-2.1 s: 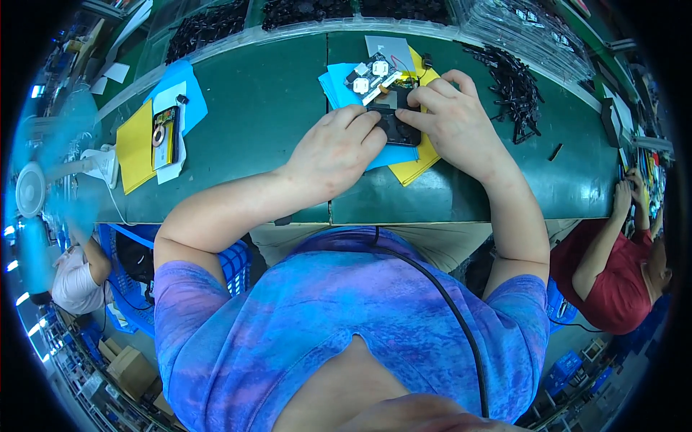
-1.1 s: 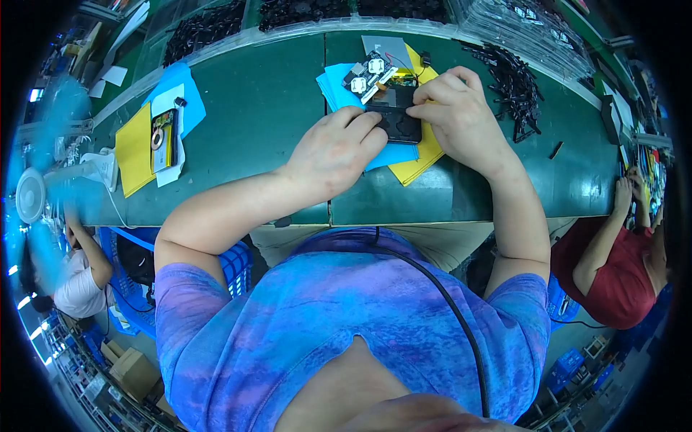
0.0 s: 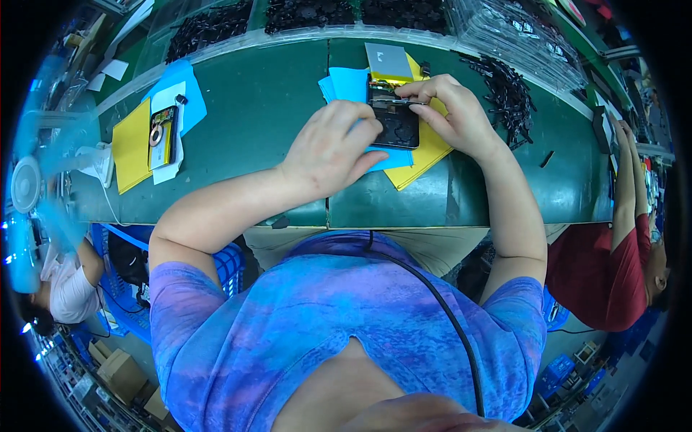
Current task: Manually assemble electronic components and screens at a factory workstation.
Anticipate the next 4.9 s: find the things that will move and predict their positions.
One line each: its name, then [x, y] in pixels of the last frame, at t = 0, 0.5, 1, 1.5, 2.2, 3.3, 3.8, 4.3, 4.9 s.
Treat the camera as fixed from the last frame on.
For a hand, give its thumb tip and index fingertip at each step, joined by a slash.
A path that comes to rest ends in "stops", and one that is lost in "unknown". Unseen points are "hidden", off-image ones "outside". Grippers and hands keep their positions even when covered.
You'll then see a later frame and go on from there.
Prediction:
black and white button circuit board: [393, 102] [390, 119] [393, 125] stops
left hand: [376, 154]/[371, 131] [373, 128]/[360, 97] [368, 154]/[366, 118] [366, 152]/[361, 115] [369, 152]/[362, 111] [371, 152]/[367, 141] [373, 152]/[370, 144] [374, 150]/[368, 142] [376, 149]/[375, 125]
right hand: [414, 110]/[423, 103] [408, 138]/[414, 99] [418, 141]/[413, 108] [415, 147]/[411, 118] [414, 144]/[413, 121] [414, 146]/[407, 121] [418, 135]/[419, 119] [418, 144]/[413, 123] [415, 144]/[409, 126]

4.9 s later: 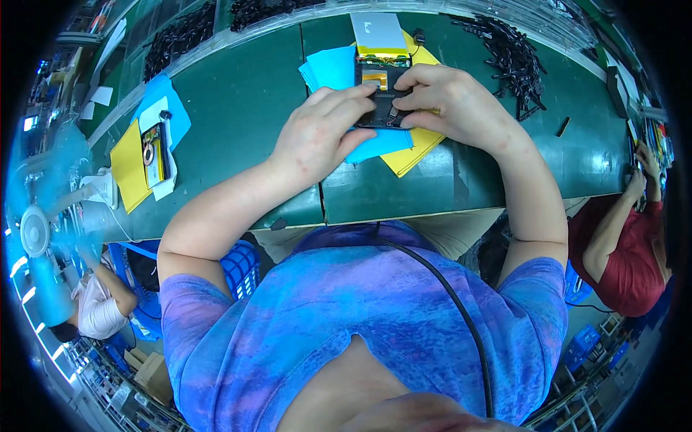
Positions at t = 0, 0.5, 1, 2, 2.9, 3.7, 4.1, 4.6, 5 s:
black handheld console shell with battery: [384, 92] [384, 92] [373, 86] [372, 84] [370, 85] [366, 73] [359, 59] [354, 39] [353, 61]
black and white button circuit board: [385, 111] [390, 112] [381, 105] [382, 104] [383, 103] [379, 92] [369, 61] [360, 39] [372, 68]
folded blue cloth: [334, 71] [334, 71] [334, 71] [334, 71] [334, 71] [334, 71] [354, 118] [362, 177] [374, 107]
left hand: [369, 134]/[364, 109] [370, 136]/[381, 116] [363, 132]/[359, 121] [365, 130]/[365, 118] [364, 131]/[363, 119] [367, 116]/[360, 107] [355, 82]/[346, 69] [335, 47]/[331, 51] [365, 96]/[353, 86]
right hand: [413, 124]/[403, 105] [419, 97]/[419, 87] [411, 125]/[399, 97] [395, 103]/[391, 95] [406, 116]/[405, 111] [402, 104]/[398, 97] [380, 107]/[401, 81] [410, 135]/[397, 119] [410, 69]/[393, 51]

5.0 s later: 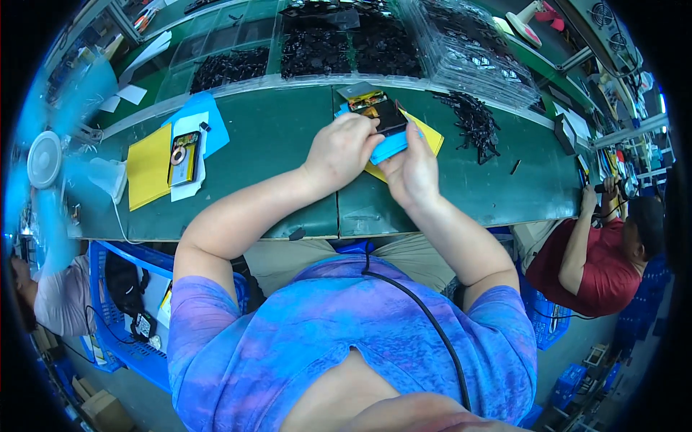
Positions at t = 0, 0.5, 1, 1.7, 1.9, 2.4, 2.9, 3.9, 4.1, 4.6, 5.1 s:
black handheld console shell with battery: [377, 113] [457, 124] [553, 163] [545, 165] stops
black and white button circuit board: [386, 121] [460, 138] [555, 171] [546, 174] stops
folded blue cloth: [386, 146] [431, 126] [542, 162] [534, 163] stops
stack of yellow cloths: [421, 135] [391, 146] [395, 146] [394, 142] [380, 139] [351, 130] [352, 135] [357, 147] [357, 147] [357, 147] [347, 147]
black handheld console shell with battery and coil: [185, 158] [185, 158] [185, 158] [187, 153] [202, 154] [241, 137] [233, 124] [353, 114] [363, 112] [356, 129] [350, 136]
white protective sheet: [186, 190] [186, 190] [186, 190] [198, 156] [206, 151] [249, 168] [249, 158] [372, 143] [372, 143] [372, 143] [358, 157]
square blue cloth: [211, 123] [211, 123] [211, 123] [211, 123] [212, 121] [208, 127] [222, 131] stops
round black rubber button pad: hidden hidden hidden hidden hidden hidden hidden hidden hidden [370, 61] [394, 101]
left hand: [379, 140]/[372, 132] [387, 196]/[403, 175] [393, 201]/[405, 179] [188, 201]/[194, 133] [210, 186]/[208, 139] [260, 140]/[253, 129] [234, 127]/[229, 115] [360, 105]/[344, 103] [370, 108]/[352, 101] [351, 168]/[354, 103] [335, 174]/[349, 97]
right hand: [408, 125]/[396, 113] [465, 137]/[472, 123] [556, 169]/[555, 165] [486, 140]/[489, 124] [398, 168]/[388, 148] [366, 165]/[354, 139] [302, 157]/[290, 140] [384, 101]/[382, 97] [375, 64]/[372, 57] [374, 64]/[374, 57] [394, 95]/[395, 96]

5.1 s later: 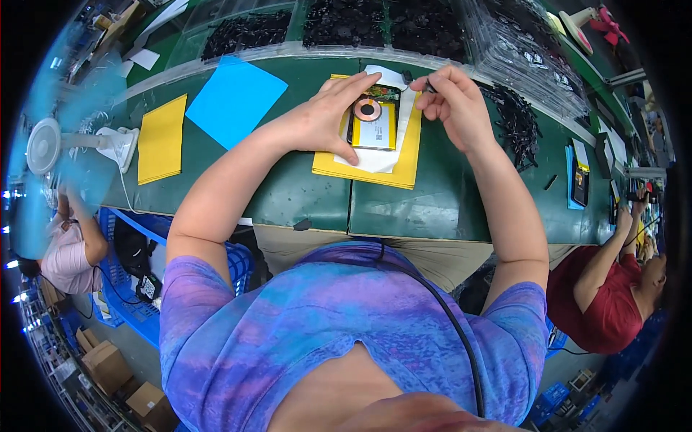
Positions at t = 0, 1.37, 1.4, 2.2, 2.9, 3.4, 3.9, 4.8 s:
black handheld console shell with battery and coil: [374, 120] [385, 122] stops
round black rubber button pad: [429, 86] [416, 102] [415, 105] [397, 139] stops
left hand: [353, 159]/[377, 74] [364, 155]/[381, 87] [365, 156]/[381, 87] [366, 155]/[383, 88] [370, 155]/[379, 112] [374, 154]/[378, 107] [374, 154]/[370, 107] [373, 159]/[388, 104]
right hand: [431, 79]/[431, 81] [418, 97]/[412, 79] [416, 99]/[410, 83] [405, 137]/[401, 134] [413, 161]/[397, 141] [391, 132]/[397, 119] [405, 81]/[405, 97] [403, 63]/[399, 74]

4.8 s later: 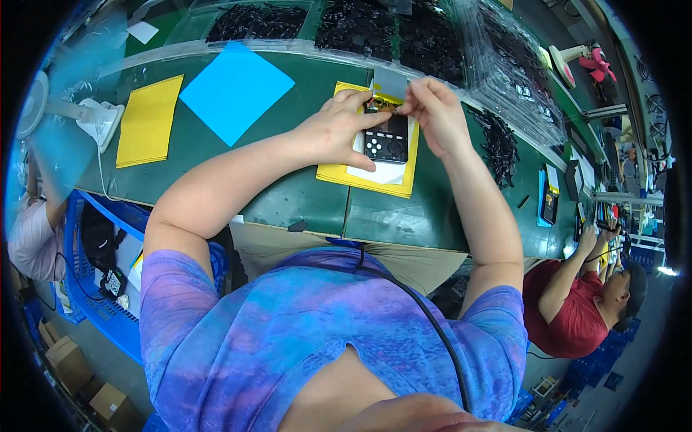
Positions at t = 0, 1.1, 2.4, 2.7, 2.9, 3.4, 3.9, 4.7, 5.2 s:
black rubber button pad: hidden [419, 68] [379, 145] stops
thin black rubber strip: hidden hidden hidden hidden hidden [480, 114] [386, 119] [378, 134] [381, 133]
left hand: [366, 167]/[387, 116] [367, 164]/[381, 106] [366, 160]/[381, 103] unknown
right hand: [411, 80]/[404, 90] [414, 67]/[414, 62] [398, 151]/[383, 144] [445, 122]/[440, 111] [502, 139]/[502, 133] [493, 108]/[483, 102] [393, 123]/[389, 115] [396, 144]/[377, 134] [405, 136]/[382, 128]

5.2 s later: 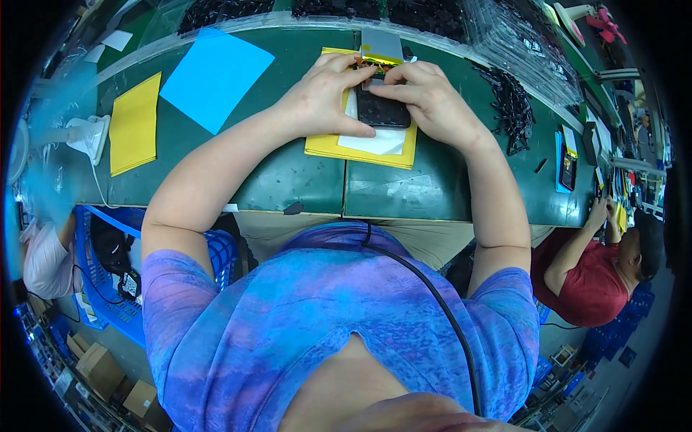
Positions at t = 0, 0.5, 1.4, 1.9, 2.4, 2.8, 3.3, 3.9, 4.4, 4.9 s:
stack of yellow cloths: [363, 110] [363, 110] [363, 110] [363, 110] [363, 110] [358, 113] [353, 116] [353, 116] [353, 116] [339, 104]
black handheld console shell with battery and coil: [383, 97] [381, 99] [381, 98] [371, 96] [374, 96] [368, 98] [369, 101] [369, 101] [369, 101] [356, 95]
white protective sheet: [377, 139] [377, 139] [377, 139] [377, 139] [377, 139] [358, 138] [356, 135] [356, 135] [356, 135] [338, 128]
round black rubber button pad: [396, 114] [396, 114] [396, 114] [396, 114] [396, 114] [396, 114] [396, 114] [396, 114] [396, 114] [357, 119]
black rubber button pad: [370, 112] [370, 112] [370, 112] [370, 112] [370, 112] [370, 112] [370, 112] [370, 112] [370, 112] [336, 105]
thin black rubber strip: [376, 98] [378, 101] [370, 100] [370, 100] [370, 100] [370, 100] [370, 100] [370, 100] [370, 100] [354, 97]
black and white button circuit board: hidden hidden hidden hidden [524, 41] [474, 6] [358, 43] [375, 84] [348, 40] [307, 22]
left hand: [361, 130]/[372, 67] [359, 132]/[372, 70] [356, 134]/[384, 94] [348, 128]/[373, 114] [365, 111]/[377, 92] [363, 87]/[368, 57] [339, 48]/[341, 55] [358, 64]/[357, 70] [327, 34]/[344, 29] [288, 14]/[308, 15]
right hand: [403, 100]/[376, 93] [415, 101]/[392, 98] [533, 47]/[542, 52] [522, 44]/[535, 48] [520, 42]/[536, 46] [489, 15]/[493, 16] [370, 61]/[382, 49] [375, 60]/[366, 49] [363, 65]/[366, 63] [388, 113]/[389, 96]

